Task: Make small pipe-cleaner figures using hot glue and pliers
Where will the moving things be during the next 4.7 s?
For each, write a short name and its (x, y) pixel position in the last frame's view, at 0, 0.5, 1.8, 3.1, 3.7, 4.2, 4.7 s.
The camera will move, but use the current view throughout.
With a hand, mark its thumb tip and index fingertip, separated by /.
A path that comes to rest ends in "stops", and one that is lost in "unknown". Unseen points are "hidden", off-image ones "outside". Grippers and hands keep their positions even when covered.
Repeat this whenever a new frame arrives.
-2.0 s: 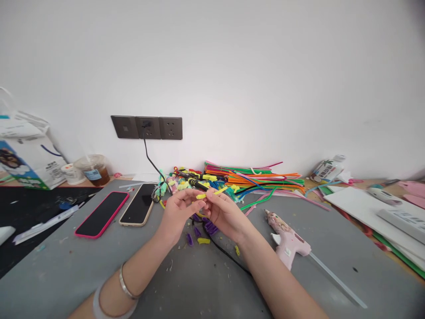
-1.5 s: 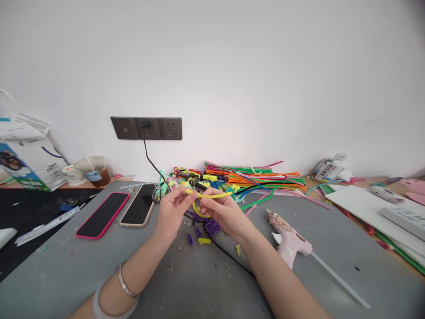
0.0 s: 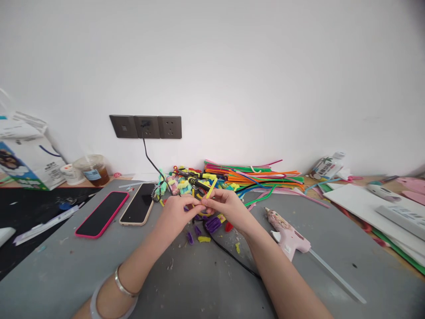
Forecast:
yellow pipe cleaner for a small figure: (209, 194) (208, 195) (212, 218) (198, 198) (198, 198) (197, 192) (200, 198)
left hand: (203, 206)/(204, 213) (199, 200)/(202, 204) (214, 222)/(209, 226) (200, 191)/(198, 193) (201, 192)/(199, 192) (196, 189)/(195, 192) (203, 198)/(200, 205)
right hand: (200, 200)/(204, 205) (203, 196)/(207, 199) (212, 221)/(215, 217) (201, 203)/(199, 202) (195, 210)/(200, 202) (204, 196)/(198, 199) (206, 199)/(209, 203)

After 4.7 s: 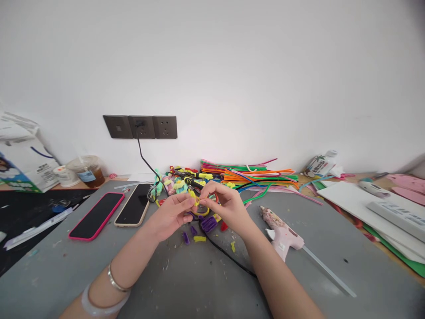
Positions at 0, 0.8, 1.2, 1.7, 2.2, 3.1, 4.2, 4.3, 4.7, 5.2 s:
yellow pipe cleaner for a small figure: (195, 198) (199, 201) (201, 203) (206, 216) (198, 201) (163, 174) (201, 237) stops
yellow pipe cleaner length: (157, 204) (157, 204) (157, 204) (157, 204) (157, 204) (157, 204) (165, 214) (165, 215) (160, 207) (223, 218)
left hand: (198, 198)/(195, 205) (204, 201)/(201, 209) (207, 202)/(203, 213) (209, 216)/(205, 225) (200, 204)/(201, 209) (163, 177)/(164, 176) (167, 214)/(168, 217) (175, 217)/(173, 220) (162, 202)/(160, 204) (195, 212)/(191, 213)
right hand: (200, 199)/(203, 203) (205, 207)/(207, 209) (205, 205)/(207, 207) (205, 217)/(205, 215) (199, 197)/(201, 201) (230, 173)/(226, 173) (394, 259)/(390, 262) (383, 271)/(375, 266) (314, 271)/(305, 261) (213, 220)/(208, 211)

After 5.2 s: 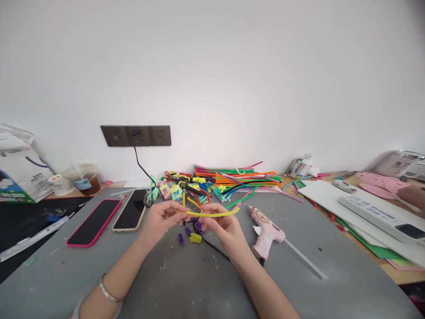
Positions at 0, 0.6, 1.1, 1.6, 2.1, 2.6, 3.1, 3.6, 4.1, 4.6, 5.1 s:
yellow pipe cleaner length: (211, 214) (207, 204) (180, 181) (167, 171) (202, 197) (206, 203) (201, 200) (179, 201) (182, 206) (189, 215) (200, 230)
black and yellow pliers: (188, 186) (188, 186) (189, 182) (210, 149) (235, 239) (213, 246) (210, 241) (203, 215) (207, 240) (214, 249) (226, 272)
left hand: (189, 213)/(186, 214) (188, 212)/(191, 215) (171, 196)/(166, 193) (163, 191)/(162, 195) (184, 208)/(183, 215) (186, 214)/(185, 220) (184, 212)/(184, 218) (176, 202)/(177, 208) (182, 207)/(181, 212) (188, 216)/(186, 222) (201, 231)/(198, 237)
right hand: (204, 218)/(200, 211) (202, 206)/(198, 206) (186, 189)/(187, 186) (216, 154)/(211, 162) (232, 269)/(228, 244) (212, 266)/(216, 271) (209, 258)/(222, 261) (199, 226)/(203, 223) (206, 257)/(207, 242) (214, 269)/(215, 260) (227, 297)/(219, 277)

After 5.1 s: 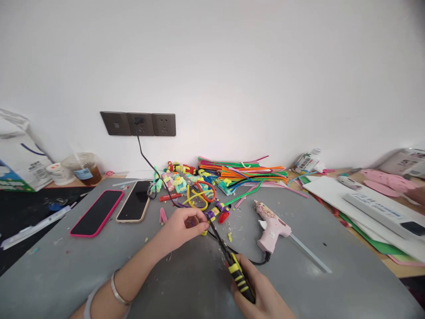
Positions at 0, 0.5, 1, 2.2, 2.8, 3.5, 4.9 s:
yellow pipe cleaner length: (209, 223) (198, 211) hidden (192, 204) (193, 204) (198, 203) (194, 202)
black and yellow pliers: (232, 264) (241, 256) (201, 170) (192, 179) stops
left hand: (208, 225)/(205, 230) (199, 212)/(192, 219) (190, 199)/(185, 205) (189, 205)/(189, 211) (190, 203)/(190, 210) (196, 209)/(204, 201) (192, 201)/(191, 210)
right hand: (233, 287)/(224, 268) (238, 276)/(232, 266) (204, 184)/(206, 173) (195, 203)/(194, 206) (198, 201)/(197, 206) (204, 196)/(201, 200) (198, 201)/(195, 204)

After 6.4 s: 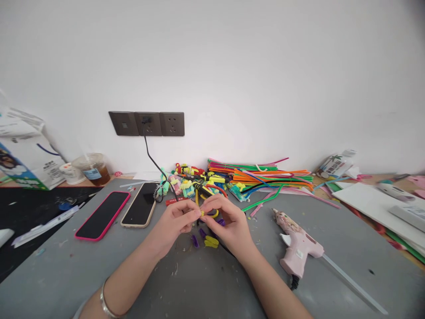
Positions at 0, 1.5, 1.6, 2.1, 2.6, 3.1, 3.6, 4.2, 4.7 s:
right hand: (201, 214)/(204, 217) (202, 214)/(202, 216) (202, 213)/(202, 216) (203, 212)/(202, 217) (223, 211)/(225, 218) (249, 224)/(240, 228) (246, 202)/(235, 207) (236, 206)/(234, 212) (229, 210)/(232, 209)

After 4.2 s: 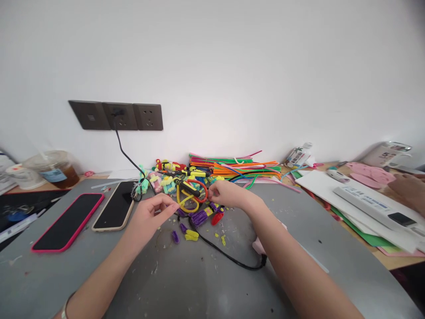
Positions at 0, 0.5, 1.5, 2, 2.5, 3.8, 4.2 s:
left hand: (179, 204)/(176, 213) (178, 204)/(175, 214) (176, 203)/(179, 205) (177, 204)/(175, 207) (179, 208)/(178, 215) (171, 203)/(175, 209) (170, 202)/(173, 209)
right hand: (215, 199)/(214, 204) (209, 203)/(212, 202) (180, 201)/(183, 201) (178, 202)/(181, 207) (180, 205)/(182, 211) (178, 205)/(178, 207) (176, 206)/(177, 203)

